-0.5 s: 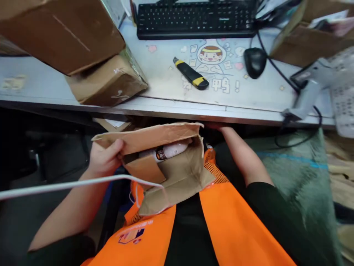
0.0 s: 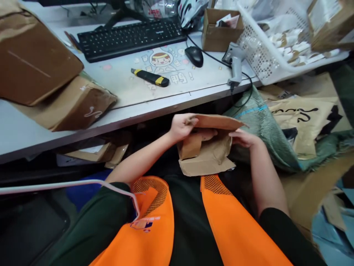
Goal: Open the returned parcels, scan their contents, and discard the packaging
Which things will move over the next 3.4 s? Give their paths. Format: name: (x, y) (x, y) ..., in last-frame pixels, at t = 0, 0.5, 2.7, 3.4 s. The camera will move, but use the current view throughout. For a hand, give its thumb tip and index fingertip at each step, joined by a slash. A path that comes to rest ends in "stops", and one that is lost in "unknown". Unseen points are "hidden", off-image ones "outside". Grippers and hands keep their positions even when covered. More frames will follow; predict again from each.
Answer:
open crumpled cardboard box: (207, 144) (197, 130) hidden hidden
blue sack: (86, 191) (86, 191) hidden (94, 206)
left hand: (199, 119)/(192, 125) (174, 137)/(176, 128) unknown
right hand: (225, 133)/(221, 128) (208, 120)/(209, 121) unknown

